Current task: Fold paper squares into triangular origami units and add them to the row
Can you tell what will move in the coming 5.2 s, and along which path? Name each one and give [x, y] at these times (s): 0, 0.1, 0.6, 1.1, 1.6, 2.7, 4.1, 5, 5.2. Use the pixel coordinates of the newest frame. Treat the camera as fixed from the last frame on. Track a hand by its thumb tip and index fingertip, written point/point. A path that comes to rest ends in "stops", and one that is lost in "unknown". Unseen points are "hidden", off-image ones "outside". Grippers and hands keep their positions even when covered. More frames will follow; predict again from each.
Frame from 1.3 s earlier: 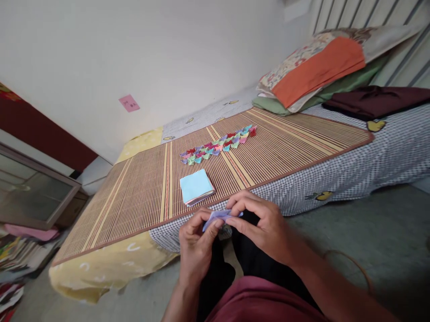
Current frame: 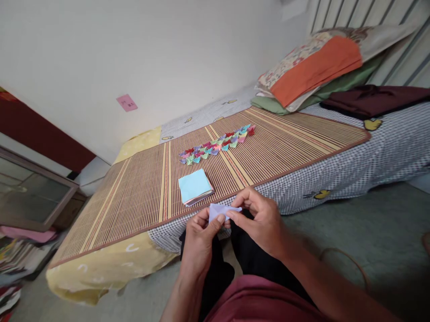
lavender origami paper: [220, 212] [221, 212] [222, 213] [220, 217] [221, 216] [219, 214] [227, 219] stops
left hand: [225, 213]/[226, 219] [225, 213]/[227, 219] [228, 216]/[231, 222] [231, 219]/[228, 224] [229, 220]/[228, 227] [222, 217]/[211, 213] [221, 213]/[225, 222] [227, 219]/[228, 224] [228, 219]/[226, 227]
right hand: [230, 210]/[236, 210] [229, 210]/[235, 206] [232, 214]/[236, 214] [231, 212]/[232, 207] [226, 219]/[234, 230] [230, 217]/[241, 232] [230, 211]/[228, 215] [229, 215]/[232, 223] [229, 213]/[231, 220]

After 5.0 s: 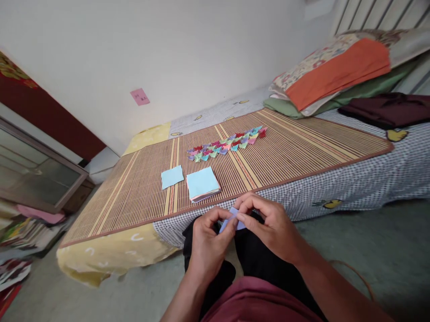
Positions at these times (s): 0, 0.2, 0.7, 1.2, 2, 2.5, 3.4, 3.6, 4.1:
lavender origami paper: [234, 219] [235, 220] [234, 219] [237, 213] [237, 209] [239, 208] [235, 211] stops
left hand: [237, 217]/[237, 223] [237, 218]/[235, 225] [247, 225]/[230, 208] [238, 217]/[225, 202] [231, 210]/[228, 203] [233, 215]/[230, 201] [234, 215]/[222, 213] [234, 216]/[225, 213] [230, 214]/[226, 220]
right hand: [239, 214]/[242, 222] [239, 212]/[241, 219] [242, 210]/[245, 216] [248, 206]/[250, 211] [248, 207]/[248, 212] [252, 203]/[251, 207] [247, 211]/[244, 215] stops

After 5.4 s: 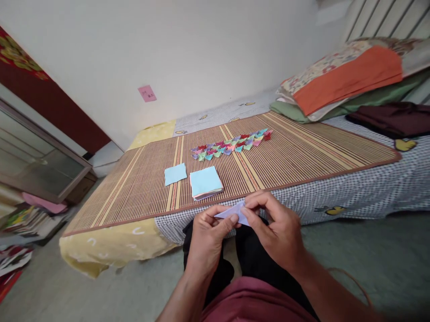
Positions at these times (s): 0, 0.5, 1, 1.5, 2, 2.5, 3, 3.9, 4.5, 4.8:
lavender origami paper: [236, 213] [236, 218] [232, 212] [237, 222] [238, 233] [233, 218] [229, 214] [228, 214] [234, 217] [236, 223]
left hand: [240, 216]/[236, 214] [246, 223]/[240, 223] [234, 215]/[232, 220] [237, 218]/[231, 228] [245, 228]/[232, 233] [234, 215]/[228, 223] [226, 211]/[224, 220] [226, 209]/[225, 214] [225, 207]/[237, 208] [231, 209]/[239, 215]
right hand: [246, 207]/[248, 210] [243, 209]/[246, 220] [234, 218]/[246, 229] [235, 224]/[253, 235] [243, 215]/[259, 229] [231, 219]/[234, 228] [231, 225]/[234, 235] [233, 213]/[236, 220] [239, 214]/[233, 217] [238, 212]/[229, 213]

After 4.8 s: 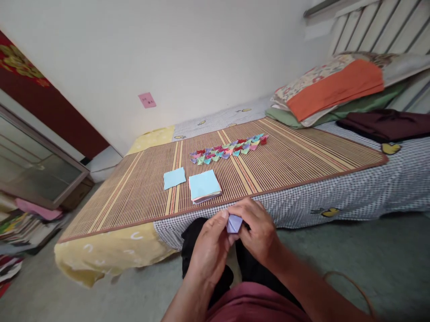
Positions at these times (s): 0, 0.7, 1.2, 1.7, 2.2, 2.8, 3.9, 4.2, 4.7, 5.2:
lavender origami paper: [234, 224] [242, 226] [237, 222] [233, 223] [238, 224] [238, 229] [244, 233] [243, 233] [227, 217] [230, 224]
left hand: [229, 210]/[237, 216] [240, 214]/[247, 217] [238, 215]/[242, 220] [248, 223]/[237, 219] [235, 216]/[233, 222] [233, 217]/[226, 220] [237, 220]/[244, 237] [241, 224]/[239, 234] [224, 211]/[223, 221] [226, 213]/[221, 223]
right hand: [236, 213]/[227, 214] [239, 214]/[233, 215] [241, 211]/[236, 215] [238, 214]/[237, 221] [238, 212]/[238, 219] [236, 213]/[236, 221] [236, 216]/[241, 225] [234, 216]/[235, 223] [229, 229]/[236, 239] [235, 235]/[239, 243]

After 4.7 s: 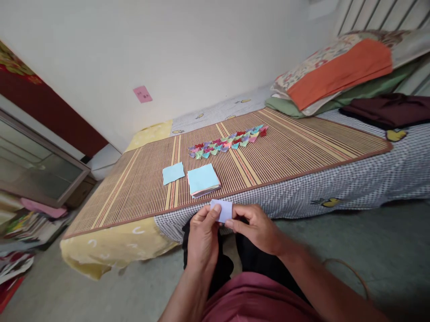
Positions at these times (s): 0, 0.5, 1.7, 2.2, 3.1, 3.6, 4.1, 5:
lavender origami paper: [224, 210] [227, 217] [233, 215] [229, 214] [225, 212] [225, 213] [225, 213] [228, 211]
left hand: [221, 205]/[219, 214] [222, 207]/[218, 216] [226, 209]/[227, 221] [225, 206]/[216, 213] [223, 219]/[223, 206] [222, 218]/[223, 211] [229, 222]/[224, 208] [224, 215]/[225, 215]
right hand: [226, 222]/[234, 232] [232, 227]/[236, 236] [231, 211]/[238, 220] [242, 216]/[229, 215] [236, 215]/[226, 209] [231, 214]/[222, 211] [234, 216]/[224, 217] [232, 212]/[230, 210]

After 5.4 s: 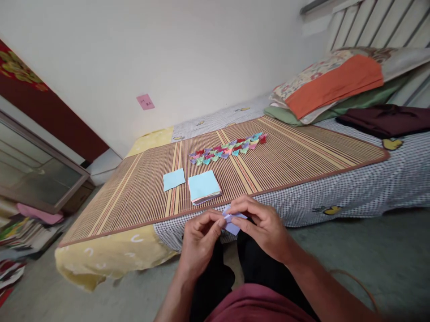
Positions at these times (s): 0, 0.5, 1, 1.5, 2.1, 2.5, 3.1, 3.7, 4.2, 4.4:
left hand: [226, 220]/[230, 225] [223, 218]/[223, 210] [223, 217]/[228, 219] [221, 218]/[228, 226] [227, 218]/[229, 225] [224, 216]/[228, 221] [222, 217]/[222, 223] [224, 218]/[222, 221] [225, 221]/[226, 219] [225, 221]/[227, 220]
right hand: [233, 218]/[228, 216] [234, 214]/[234, 217] [230, 219]/[232, 224] [230, 218]/[233, 222] [233, 216]/[233, 221] [234, 215]/[232, 205] [234, 215]/[233, 220] [231, 215]/[226, 212] [229, 214]/[227, 219] [229, 214]/[226, 218]

